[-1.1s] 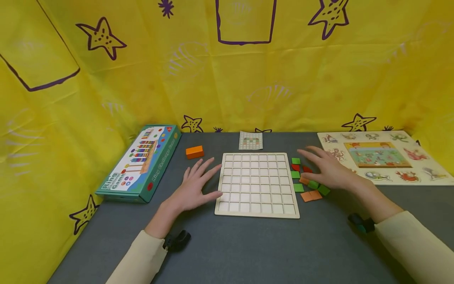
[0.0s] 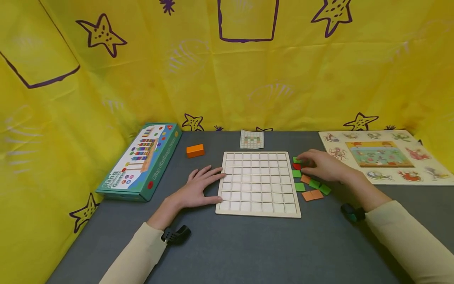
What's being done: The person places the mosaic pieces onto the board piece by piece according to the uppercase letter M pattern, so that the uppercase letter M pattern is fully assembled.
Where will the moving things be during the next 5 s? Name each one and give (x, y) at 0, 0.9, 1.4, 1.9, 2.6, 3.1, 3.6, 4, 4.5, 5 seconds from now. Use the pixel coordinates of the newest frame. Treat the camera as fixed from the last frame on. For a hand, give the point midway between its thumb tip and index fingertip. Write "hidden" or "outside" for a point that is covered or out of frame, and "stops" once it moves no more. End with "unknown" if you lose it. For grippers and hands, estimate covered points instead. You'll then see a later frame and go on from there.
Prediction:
red quarter-circle tile: (297, 166) (296, 166) (295, 166) (296, 165) (283, 159) (269, 161) (257, 162) (247, 162) (237, 168) (237, 170)
right hand: (297, 166) (292, 168) (294, 169) (294, 169) (280, 163) (267, 161) (256, 161) (246, 163) (235, 167) (234, 170)

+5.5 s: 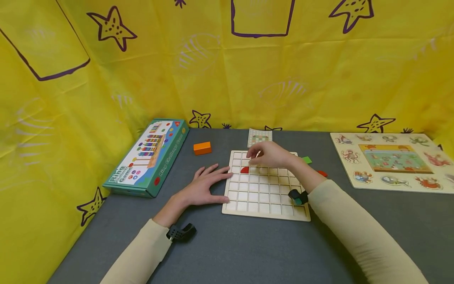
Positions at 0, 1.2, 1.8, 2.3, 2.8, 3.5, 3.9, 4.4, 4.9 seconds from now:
green square tile: (306, 159) (306, 159) (306, 160) (307, 161) (303, 157) (261, 167) (254, 169) stops
right hand: (246, 161) (290, 155) (303, 159) (304, 162) (300, 156) (259, 165) (251, 167) (251, 169) (269, 161)

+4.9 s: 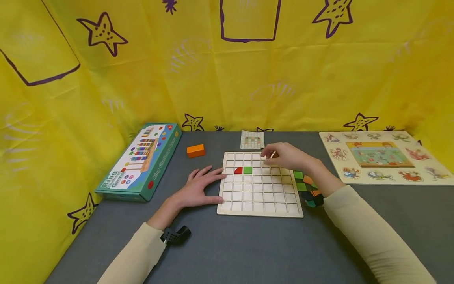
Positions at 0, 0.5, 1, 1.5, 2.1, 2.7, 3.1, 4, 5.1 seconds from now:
orange square tile: (307, 180) (307, 180) (307, 180) (307, 180) (308, 179) (307, 176) (292, 170) (262, 169) (257, 170)
right hand: (261, 161) (283, 164) (291, 169) (297, 174) (302, 181) (303, 175) (288, 169) (257, 166) (252, 170)

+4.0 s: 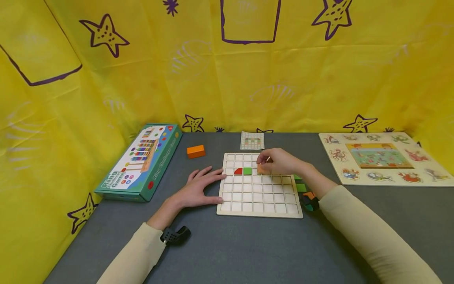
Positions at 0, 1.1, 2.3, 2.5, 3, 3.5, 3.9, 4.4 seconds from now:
right hand: (257, 167) (252, 171) (283, 163) (287, 165) (294, 170) (294, 177) (296, 176) (289, 169)

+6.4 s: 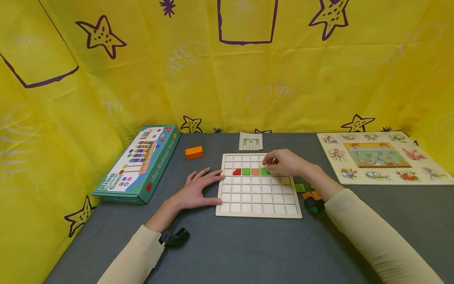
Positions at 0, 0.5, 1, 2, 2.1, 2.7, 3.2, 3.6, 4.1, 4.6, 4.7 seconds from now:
red quarter-circle tile: hidden hidden (312, 171) (310, 170) (310, 171) (309, 171) (294, 170) (284, 169) (275, 171) stops
right hand: (264, 168) (276, 165) (293, 163) (309, 173) (308, 173) (305, 174) (292, 171) (281, 170) (273, 170) stops

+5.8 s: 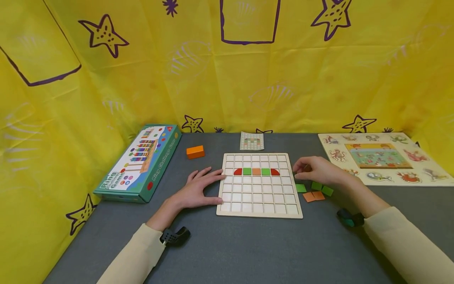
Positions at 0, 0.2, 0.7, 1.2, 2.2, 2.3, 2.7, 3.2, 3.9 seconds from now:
green square tile: (301, 188) (301, 188) (300, 188) (302, 186) (267, 176) (263, 175) (249, 179) (239, 178) (237, 179)
right hand: (293, 176) (295, 180) (296, 190) (298, 187) (263, 175) (259, 174) (245, 177) (235, 177) (234, 177)

